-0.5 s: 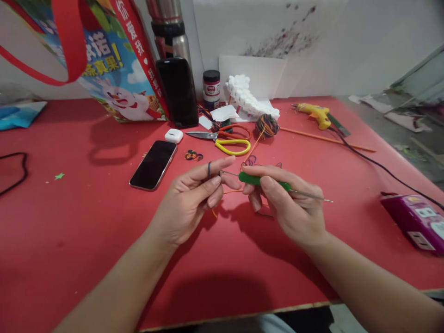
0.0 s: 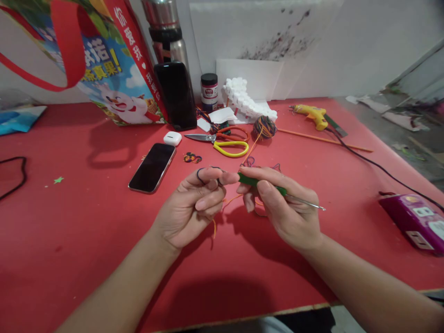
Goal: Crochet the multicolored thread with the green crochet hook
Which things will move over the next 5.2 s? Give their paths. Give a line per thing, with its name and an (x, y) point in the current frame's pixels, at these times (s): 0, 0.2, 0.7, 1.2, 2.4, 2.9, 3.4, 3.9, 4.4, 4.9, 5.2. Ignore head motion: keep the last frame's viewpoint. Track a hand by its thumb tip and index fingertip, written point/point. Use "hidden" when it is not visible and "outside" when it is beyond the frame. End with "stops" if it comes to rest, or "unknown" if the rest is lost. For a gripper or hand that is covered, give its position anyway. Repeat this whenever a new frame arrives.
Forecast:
green crochet hook: (264, 185) (262, 183) (261, 180) (272, 178) (270, 197) (254, 182) (263, 187) (257, 182) (254, 183) (270, 199) (268, 194)
multicolored thread: (216, 178) (218, 177) (218, 180) (219, 187) (238, 218) (227, 189) (230, 190) (224, 186) (224, 188) (237, 219) (237, 204)
left hand: (223, 190)/(219, 176) (224, 191)/(207, 187) (225, 197)/(206, 180) (223, 196)/(214, 180) (243, 221)/(241, 213) (234, 196)/(223, 179) (239, 198)/(240, 182) (230, 195)/(226, 181) (231, 197)/(225, 184) (246, 217)/(244, 218) (238, 210)/(229, 210)
right hand: (259, 185)/(246, 170) (261, 183)/(246, 170) (264, 180)/(247, 170) (277, 175)/(264, 176) (284, 186)/(267, 191) (269, 179)/(254, 174) (249, 184)/(244, 181) (262, 178)/(246, 175) (256, 180)/(246, 178) (263, 178)/(264, 203) (269, 191)/(261, 195)

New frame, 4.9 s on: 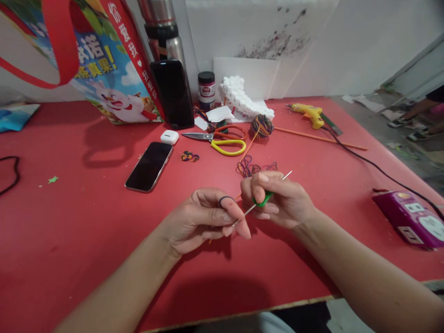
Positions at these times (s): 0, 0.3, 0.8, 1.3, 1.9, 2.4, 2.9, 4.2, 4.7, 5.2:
green crochet hook: (265, 197) (263, 191) (262, 182) (257, 177) (257, 177) (257, 176) (253, 178) (267, 179) (276, 176) (268, 188)
multicolored thread: (233, 216) (233, 201) (229, 184) (228, 184) (229, 181) (227, 180) (225, 177) (232, 196) (227, 187) (222, 182)
left hand: (241, 215)/(240, 215) (234, 207)/(225, 207) (231, 202)/(220, 200) (231, 200)/(226, 189) (235, 195)/(228, 186) (230, 193)/(224, 185) (227, 188)/(225, 166) (227, 193)/(237, 177) (227, 186)/(233, 171) (223, 183)/(227, 166)
right hand: (259, 176)/(260, 201) (264, 189)/(256, 193) (254, 179)/(241, 175) (259, 167)/(244, 174) (256, 171)/(240, 174) (253, 170)/(239, 172) (253, 171)/(240, 171) (265, 171)/(251, 184) (262, 170)/(253, 177) (245, 184)/(237, 183)

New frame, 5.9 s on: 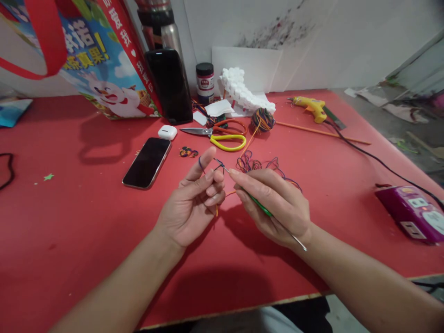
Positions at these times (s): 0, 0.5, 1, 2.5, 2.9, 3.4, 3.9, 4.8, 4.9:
green crochet hook: (258, 203) (262, 199) (256, 206) (269, 174) (266, 174) (262, 170) (261, 171) (261, 182) (260, 179)
multicolored thread: (221, 166) (220, 168) (224, 168) (225, 183) (226, 187) (227, 170) (222, 167) stops
left hand: (216, 174)/(213, 152) (216, 175)/(218, 153) (216, 176)/(216, 156) (220, 191)/(230, 173) (221, 192)/(229, 175) (225, 182)/(220, 161) (217, 178)/(214, 156) stops
right hand: (239, 192)/(227, 178) (240, 190)/(225, 178) (239, 190)/(226, 175) (259, 174)/(248, 172) (262, 174)/(252, 178) (256, 168)/(243, 163) (251, 167)/(241, 159) (247, 182)/(236, 163) (251, 178)/(240, 158)

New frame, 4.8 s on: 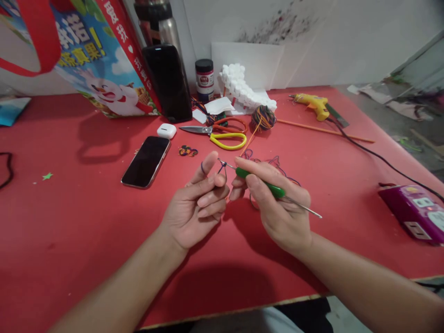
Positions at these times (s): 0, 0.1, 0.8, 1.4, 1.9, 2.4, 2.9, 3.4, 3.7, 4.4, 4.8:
green crochet hook: (261, 182) (260, 179) (258, 169) (262, 171) (266, 173) (269, 175) (270, 175) (269, 176) (272, 180) (277, 180) (259, 175)
multicolored thread: (223, 166) (222, 165) (213, 161) (209, 165) (210, 170) (210, 179) (213, 181) (211, 179) (212, 185) (218, 196) (222, 177)
left hand: (215, 180)/(215, 157) (214, 180)/(212, 156) (205, 176)/(209, 145) (199, 175)/(214, 143) (195, 175)/(215, 150) (193, 182)/(218, 149) (206, 182)/(211, 173) (205, 180)/(212, 166) (203, 183)/(217, 172) (215, 194)/(222, 185) (220, 182)/(220, 175)
right hand: (247, 181)/(235, 162) (251, 178)/(239, 157) (253, 163)/(240, 156) (254, 163)/(242, 161) (257, 167)/(243, 165) (259, 171)/(246, 169) (261, 170)/(248, 169) (260, 173)/(248, 171) (260, 178)/(248, 176) (268, 179)/(256, 180) (255, 170)/(240, 165)

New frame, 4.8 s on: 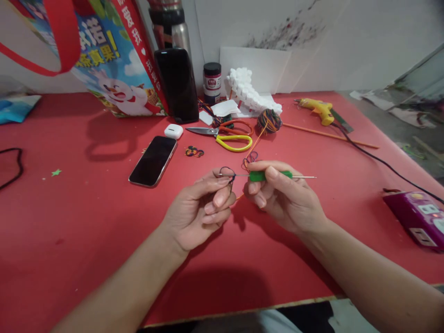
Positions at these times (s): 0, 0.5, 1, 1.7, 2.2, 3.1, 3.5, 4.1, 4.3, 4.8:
green crochet hook: (270, 176) (269, 175) (263, 180) (234, 165) (267, 208) (270, 189) stops
multicolored thread: (232, 177) (232, 175) (227, 178) (209, 178) (234, 187) (234, 178) (236, 175) (235, 177) (237, 174) (236, 172)
left hand: (229, 182)/(231, 175) (234, 179)/(227, 189) (235, 170)/(229, 177) (206, 162)/(204, 163) (247, 181)/(234, 193) (235, 164)/(242, 168) (242, 179)/(238, 168) (233, 171)/(233, 184) (237, 181)/(232, 183) (232, 168)/(227, 177)
right hand: (266, 171)/(251, 166) (264, 171)/(250, 166) (243, 184)/(235, 163) (253, 173)/(252, 177) (232, 202)/(225, 178) (244, 186)/(240, 175) (247, 185)/(242, 172) stops

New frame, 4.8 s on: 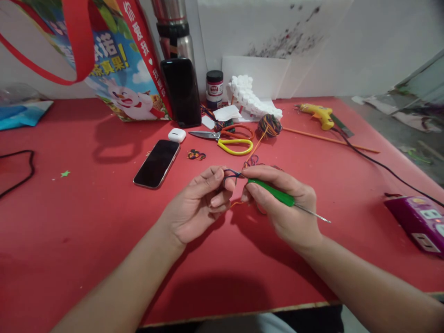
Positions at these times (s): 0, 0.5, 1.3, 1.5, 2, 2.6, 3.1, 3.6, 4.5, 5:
green crochet hook: (271, 191) (270, 195) (274, 193) (276, 193) (274, 195) (275, 196) (276, 196) (272, 199) (274, 202) (273, 196)
multicolored thread: (237, 175) (237, 176) (241, 178) (243, 177) (240, 174) (242, 177) (243, 174) (238, 180) (239, 182) (233, 186)
left hand: (232, 171)/(228, 179) (240, 181)/(239, 187) (230, 177)/(241, 182) (237, 178)/(234, 186) (236, 178)/(238, 163) (238, 189)/(245, 191) (236, 173)/(239, 155) (233, 174)/(241, 161) (246, 181)/(251, 168) (237, 183)/(247, 164)

